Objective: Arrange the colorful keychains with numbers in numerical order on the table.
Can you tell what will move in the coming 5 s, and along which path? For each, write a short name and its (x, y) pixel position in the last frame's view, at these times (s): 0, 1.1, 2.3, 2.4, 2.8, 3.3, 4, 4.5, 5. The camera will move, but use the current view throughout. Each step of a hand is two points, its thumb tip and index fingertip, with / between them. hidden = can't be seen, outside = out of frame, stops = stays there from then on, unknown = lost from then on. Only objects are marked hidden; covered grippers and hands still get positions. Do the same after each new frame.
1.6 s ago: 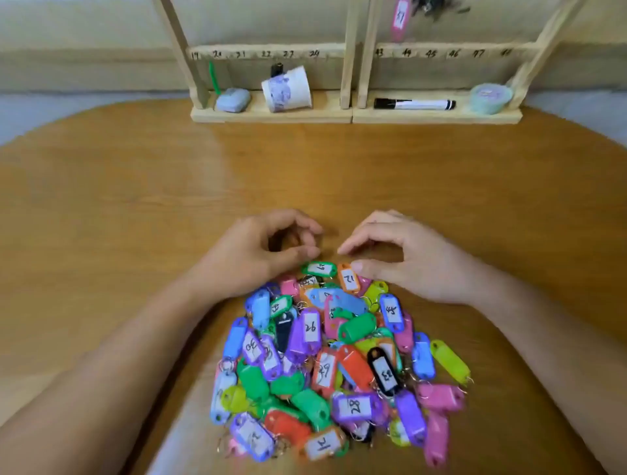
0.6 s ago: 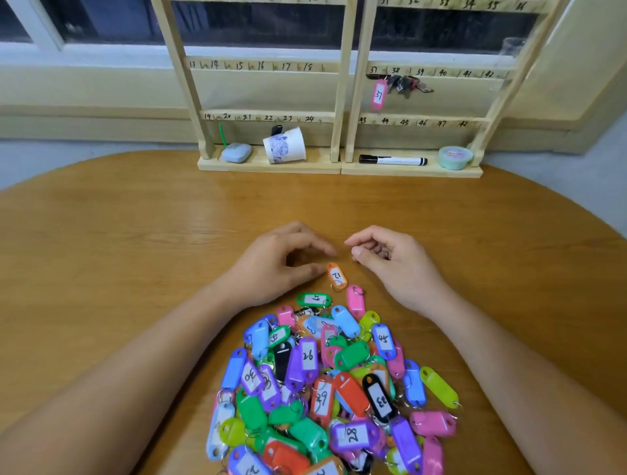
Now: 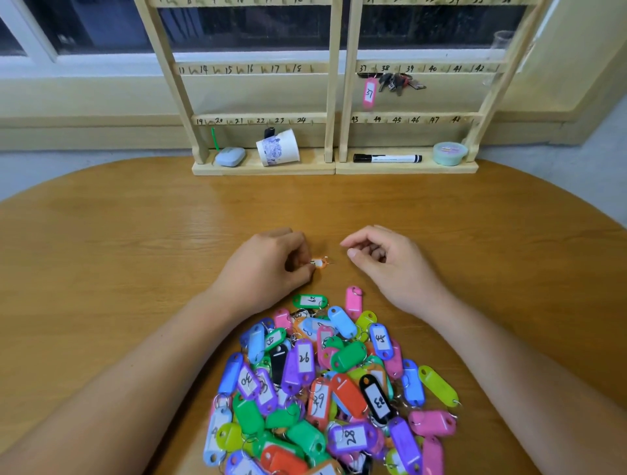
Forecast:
orange key tag numbered 12: (317, 262) (254, 233) (252, 228) hidden hidden hidden hidden (262, 228) (262, 228)
pink key tag numbered 7: (354, 302) (350, 293) (344, 240) (343, 240) (343, 237) (331, 228) (333, 233) (351, 197) (361, 201)
left hand: (312, 268)/(303, 264) (252, 230)/(260, 222) (254, 229)/(261, 217) (258, 229)/(263, 217) (266, 223)/(268, 216) (296, 235)/(300, 227) (270, 222)/(273, 225) (250, 219)/(249, 219) (308, 272)/(305, 265)
right hand: (352, 253)/(344, 251) (351, 294)/(343, 283) (368, 253)/(361, 247) (359, 253)/(358, 246) (341, 244)/(346, 234) (343, 229)/(342, 220) (339, 238)/(338, 228) (355, 198)/(353, 196) (370, 215)/(370, 213)

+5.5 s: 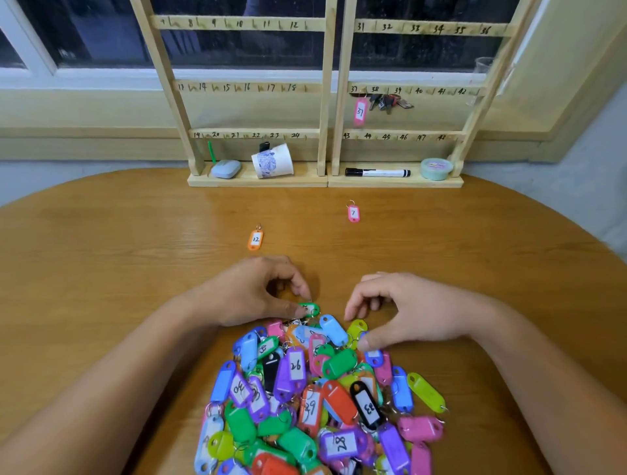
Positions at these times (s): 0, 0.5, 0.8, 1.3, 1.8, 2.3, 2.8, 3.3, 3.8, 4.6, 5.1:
green key tag numbered 27: (308, 309) (299, 290) (296, 288) (304, 289) (327, 291) (324, 298) (326, 298) (380, 264) (404, 277) (409, 277) (410, 277)
dark blue key tag numbered 45: (371, 351) (375, 334) (381, 329) (391, 301) (350, 284) (336, 283) (290, 254) (297, 262) stops
left hand: (304, 312)/(309, 297) (295, 286)/(297, 277) (275, 257)/(281, 259) (303, 290)/(305, 279) (335, 269)/(331, 275) (335, 279)/(315, 264) (290, 249)/(281, 245) (298, 255)/(290, 250) (299, 261)/(294, 255) (298, 257)/(293, 254) (293, 251)/(292, 256)
right hand: (358, 344)/(348, 320) (367, 336)/(358, 312) (378, 318)/(368, 300) (381, 284)/(378, 275) (345, 267)/(352, 255) (332, 262)/(336, 254) (339, 295)/(321, 290) (388, 267)/(379, 261) (419, 280)/(403, 259) (424, 288)/(413, 284) (439, 263)/(433, 263)

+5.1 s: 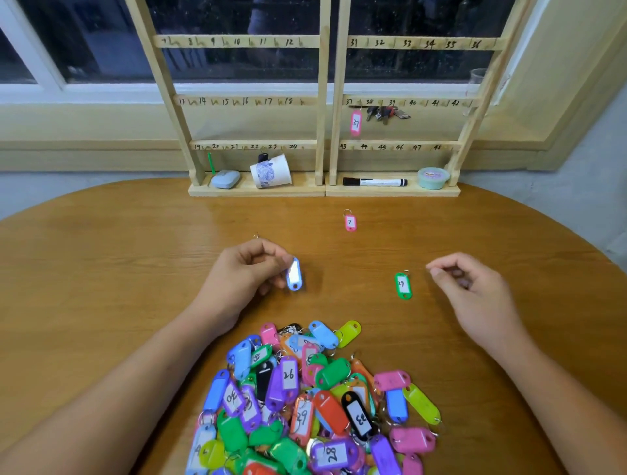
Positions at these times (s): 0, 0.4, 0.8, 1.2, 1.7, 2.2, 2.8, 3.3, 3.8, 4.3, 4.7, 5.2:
dark blue key tag numbered 45: (294, 274) (300, 277) (302, 286) (303, 298) (301, 308) (301, 308) (302, 335) (305, 331) stops
light blue key tag numbered 34: (323, 335) (323, 335) (323, 335) (323, 335) (327, 338) (327, 334) (325, 299) (319, 291) (319, 294) (374, 248) (361, 274) (393, 250)
left hand: (287, 260)/(286, 265) (291, 264)/(291, 267) (298, 272)/(292, 272) (300, 284)/(293, 281) (292, 286)/(289, 283) (305, 314)/(308, 296) (314, 321)/(309, 302) (310, 295)/(301, 275) (309, 296)/(301, 278) (257, 259)/(255, 256) (280, 283)/(282, 281) (312, 291)/(321, 276)
right hand: (433, 272)/(427, 272) (425, 272)/(420, 273) (357, 281)/(353, 278) (329, 347)/(310, 329) (342, 339)/(323, 322) (320, 345)/(325, 330) (333, 306)/(326, 300) (335, 293)/(325, 294) (325, 297)/(324, 281) (380, 249)/(378, 239) (365, 275)/(366, 264) (398, 255)/(397, 241)

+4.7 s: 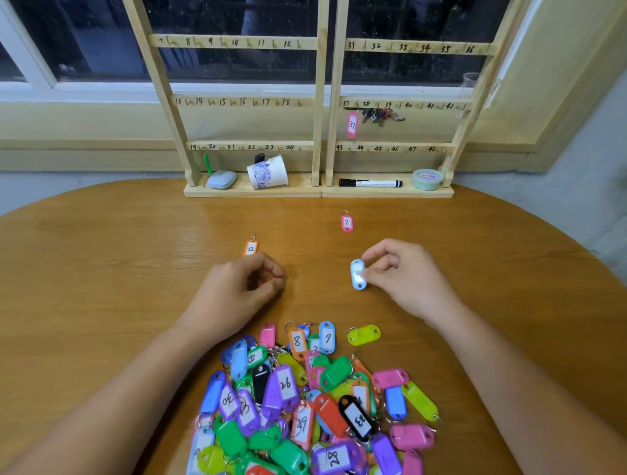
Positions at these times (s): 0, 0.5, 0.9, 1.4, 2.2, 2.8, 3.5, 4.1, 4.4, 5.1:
orange key tag numbered 12: (251, 248) (251, 248) (251, 248) (251, 248) (256, 235) stops
pink key tag numbered 7: (347, 223) (347, 223) (350, 221) (352, 210) stops
light blue key tag numbered 34: (359, 274) (390, 250) (381, 256) (377, 259) (371, 244) (329, 279) (304, 290) stops
left hand: (279, 283)/(281, 282) (311, 291)/(320, 276) (351, 258)/(354, 229) (352, 234)/(356, 211) (253, 233)/(254, 209) (312, 270)/(316, 254) (304, 278)/(299, 274) (302, 280)/(293, 268) (304, 279)/(295, 267) (310, 334)/(308, 313)
right hand: (363, 274)/(364, 264) (395, 255)/(395, 242) (387, 259)/(388, 255) (383, 261)/(385, 259) (378, 246)/(381, 245) (335, 279)/(339, 273) (341, 277)/(338, 277) (402, 243)/(399, 244) (364, 280)/(362, 281) (330, 340)/(327, 322)

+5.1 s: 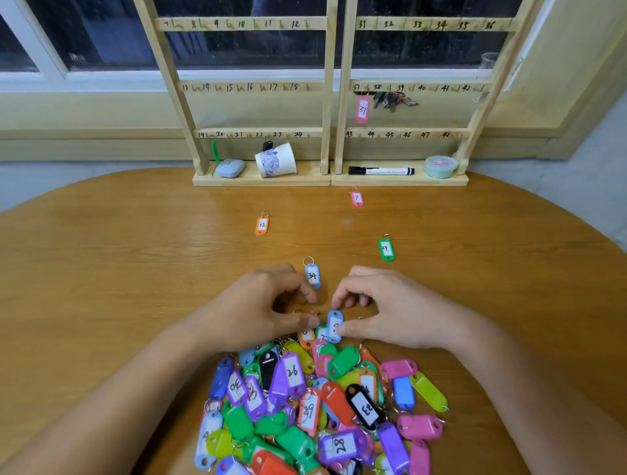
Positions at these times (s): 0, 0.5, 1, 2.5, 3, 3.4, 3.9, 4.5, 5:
orange key tag numbered 8: (307, 337) (302, 320) (303, 308) (373, 196) (378, 198) stops
light blue key tag numbered 6: (334, 326) (337, 316) (370, 263) (389, 197) stops
left hand: (317, 323)/(316, 302) (310, 334)/(305, 309) (303, 292)/(299, 293) (366, 188)/(367, 187) (370, 190)/(370, 186) (384, 194)/(372, 189) (381, 190)/(376, 183) (401, 241)/(391, 218) (384, 218)/(384, 208)
right hand: (337, 330)/(334, 311) (347, 318)/(354, 308) (375, 253)/(366, 247) (389, 187)/(387, 190) (391, 187)/(390, 192) (399, 197)/(395, 196) (407, 196)/(403, 191) (410, 210)/(395, 205) (413, 211)/(391, 191)

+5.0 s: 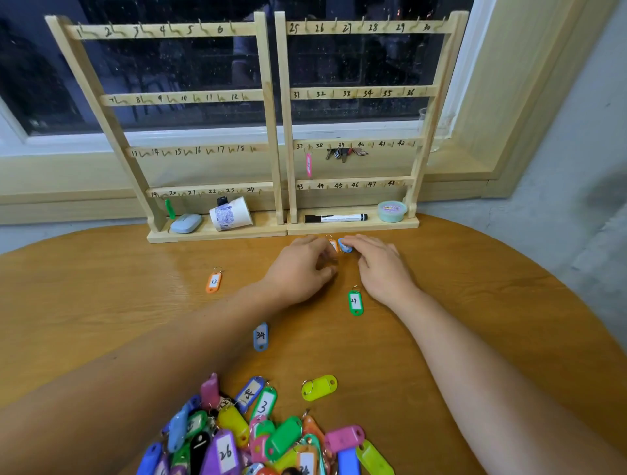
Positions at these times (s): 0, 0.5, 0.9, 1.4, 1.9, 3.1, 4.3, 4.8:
light blue key tag numbered 6: (345, 245) (355, 246) (362, 245) (357, 246) (357, 251) (343, 247) (334, 267) (285, 249)
left hand: (335, 268)/(335, 256) (258, 262)/(262, 258) (192, 292)/(200, 286) (195, 294)/(199, 290) (199, 295)/(201, 290) (229, 315)/(233, 308) (250, 328)/(263, 313) (250, 328)/(261, 312)
right hand: (366, 257)/(343, 238) (381, 249)/(353, 246) (366, 247)/(354, 239) (366, 251)/(357, 246) (346, 239)/(356, 243) (361, 272)/(359, 272) (353, 278)/(338, 267) (305, 268)/(292, 256)

